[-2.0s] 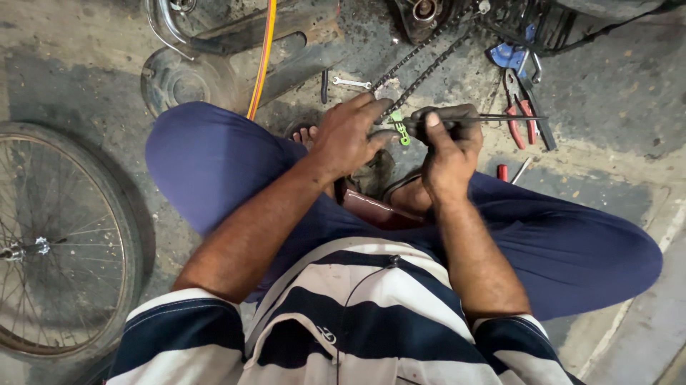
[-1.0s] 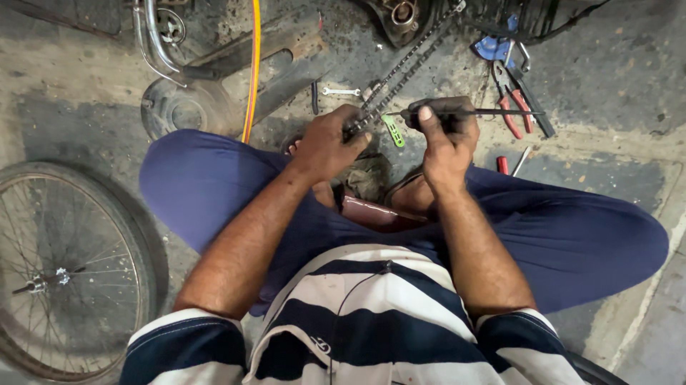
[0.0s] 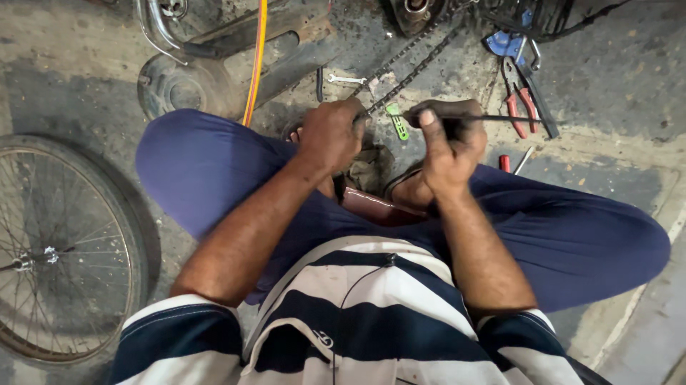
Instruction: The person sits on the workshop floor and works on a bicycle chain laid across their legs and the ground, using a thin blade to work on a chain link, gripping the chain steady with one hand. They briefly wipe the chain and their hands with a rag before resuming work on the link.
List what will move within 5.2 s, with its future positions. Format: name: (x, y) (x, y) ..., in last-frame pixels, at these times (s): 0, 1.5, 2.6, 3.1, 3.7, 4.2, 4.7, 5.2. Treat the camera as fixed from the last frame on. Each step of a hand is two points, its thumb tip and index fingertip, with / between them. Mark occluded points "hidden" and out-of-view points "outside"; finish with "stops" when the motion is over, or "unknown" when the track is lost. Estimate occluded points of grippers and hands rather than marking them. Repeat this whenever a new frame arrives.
black metal roller chain: (409, 78) (425, 88) (414, 75) stops
thin blade tool with dark handle and wire loop: (459, 115) (439, 117) (444, 132) (449, 125) (442, 133) (427, 144) (451, 130) (445, 138)
left hand: (361, 125)/(358, 116) (371, 127)/(362, 126) (375, 117)/(366, 119) stops
right hand: (426, 115)/(431, 112) (405, 112)/(410, 113) (411, 118)/(416, 117) (420, 112)/(429, 112) (409, 117)/(413, 117) (395, 122)/(401, 122) (419, 119)/(424, 116) (409, 122)/(412, 120)

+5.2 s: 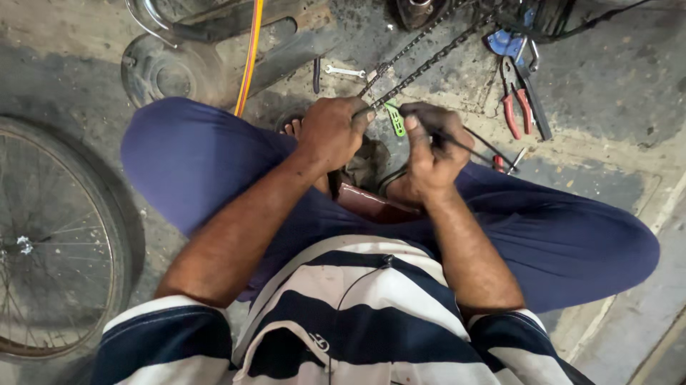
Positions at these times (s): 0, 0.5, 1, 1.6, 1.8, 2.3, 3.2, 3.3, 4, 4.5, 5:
black metal roller chain: (418, 73) (433, 82) (421, 73) (422, 73) (425, 75) (429, 76) (431, 80) (436, 82) (430, 77) (408, 63) (419, 69)
thin blade tool with dark handle and wire loop: (448, 138) (402, 140) (426, 146) (447, 139) (440, 138) (469, 111) (464, 117) (460, 114) (429, 138) (438, 159) (444, 124)
right hand: (412, 120)/(415, 118) (388, 140)/(388, 123) (396, 126)/(401, 124) (417, 117)/(420, 115) (410, 117)/(412, 112) (438, 105)/(445, 106) (425, 111)/(433, 111) (420, 112)/(426, 112) (406, 124)/(413, 112) (412, 130)/(415, 127) (409, 110)/(415, 108)

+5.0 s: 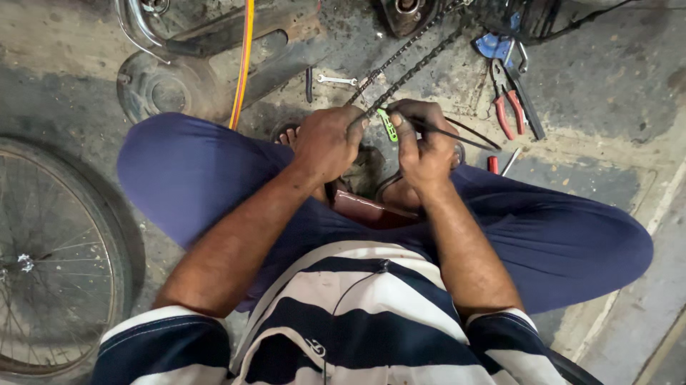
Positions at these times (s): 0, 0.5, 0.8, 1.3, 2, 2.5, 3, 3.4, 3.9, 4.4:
thin blade tool with dark handle and wire loop: (434, 128) (446, 112) (449, 107) (399, 134) (457, 113) (432, 119) (400, 155) (441, 137) (423, 140) (433, 132)
right hand: (399, 116)/(405, 114) (409, 106)/(416, 106) (425, 98)/(431, 98) (381, 127)/(382, 116) (423, 108)/(431, 108) (398, 108)/(400, 105) (381, 137)/(380, 129) (418, 121)/(421, 120) (397, 121)/(401, 120) (398, 122)/(403, 118)

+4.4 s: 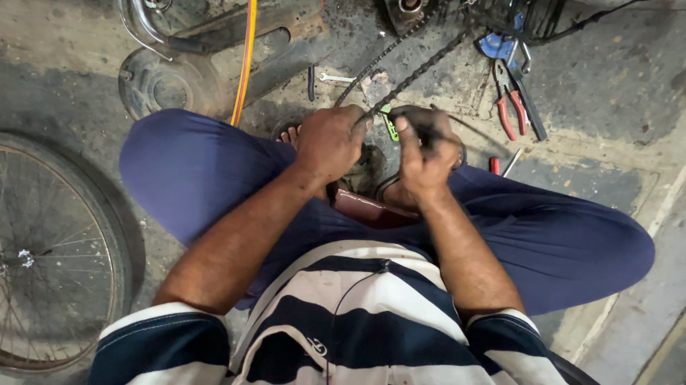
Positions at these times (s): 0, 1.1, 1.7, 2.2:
thin blade tool with dark handle and wire loop: (435, 132) (434, 147) (447, 128) (423, 133)

